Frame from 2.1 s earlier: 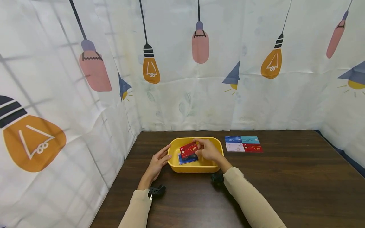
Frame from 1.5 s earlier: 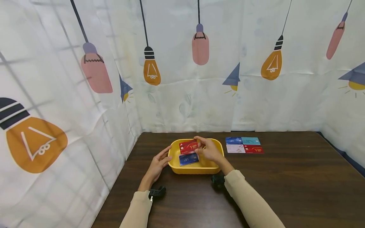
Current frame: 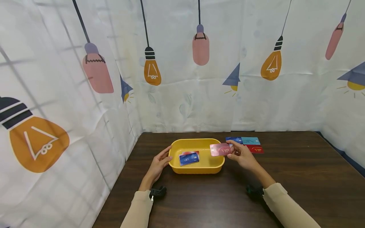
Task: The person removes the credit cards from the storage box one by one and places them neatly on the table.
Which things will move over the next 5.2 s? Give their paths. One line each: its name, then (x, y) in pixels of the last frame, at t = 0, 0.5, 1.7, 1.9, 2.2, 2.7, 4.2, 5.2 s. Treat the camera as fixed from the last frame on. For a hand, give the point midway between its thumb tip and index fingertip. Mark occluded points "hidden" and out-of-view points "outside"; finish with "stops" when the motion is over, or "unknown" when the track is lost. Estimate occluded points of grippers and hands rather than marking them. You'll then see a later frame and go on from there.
red VIP card: (221, 149) (227, 150) (237, 152) (237, 154) stops
right hand: (222, 149) (228, 150) (239, 152) (239, 153) (239, 155) (238, 157) stops

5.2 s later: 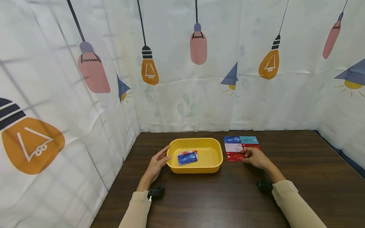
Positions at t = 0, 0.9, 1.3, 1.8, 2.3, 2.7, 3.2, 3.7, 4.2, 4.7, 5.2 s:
right hand: (238, 159) (238, 158) (237, 155) (223, 153) (206, 153) (191, 149) (184, 146) (184, 150) (186, 155) (187, 158) (187, 159)

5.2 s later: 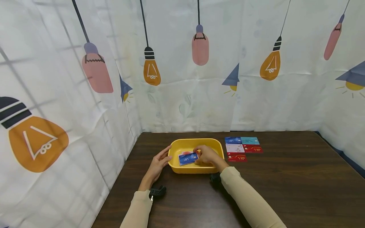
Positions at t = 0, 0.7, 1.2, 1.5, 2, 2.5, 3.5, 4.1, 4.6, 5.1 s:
blue VIP card: (188, 159) (188, 159) (188, 158) (187, 156) (187, 153) (188, 153) (187, 147) (190, 146) (200, 148) (210, 150)
right hand: (188, 159) (188, 159) (188, 158) (187, 157) (187, 154) (187, 153) (186, 145) (191, 145) (201, 146) (212, 149)

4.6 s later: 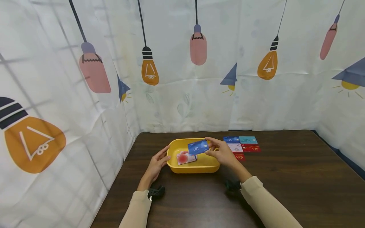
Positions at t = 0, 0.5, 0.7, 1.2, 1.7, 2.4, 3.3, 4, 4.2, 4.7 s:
blue VIP card: (198, 148) (208, 150) (212, 151) (221, 152) (232, 152) (243, 151) (256, 156) stops
right hand: (200, 146) (211, 148) (214, 150) (223, 152) (234, 152) (247, 151) (259, 155) (260, 158) stops

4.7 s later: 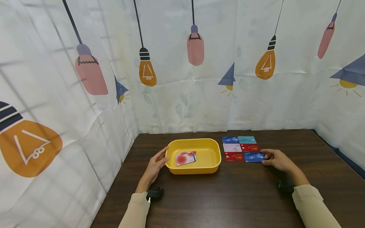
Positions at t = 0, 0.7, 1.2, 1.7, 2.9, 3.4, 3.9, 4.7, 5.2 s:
right hand: (257, 158) (257, 158) (256, 158) (256, 157) (208, 144) (188, 148) (181, 149) (183, 157) (184, 160)

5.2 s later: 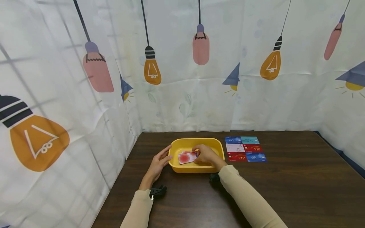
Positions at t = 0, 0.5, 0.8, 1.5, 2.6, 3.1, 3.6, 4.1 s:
white card with red circle: (188, 158) (188, 157) (188, 158) (187, 155) (188, 151) (190, 147) (200, 147) (213, 147)
right hand: (187, 159) (188, 159) (187, 159) (186, 155) (186, 149) (189, 146) (201, 146) (215, 146)

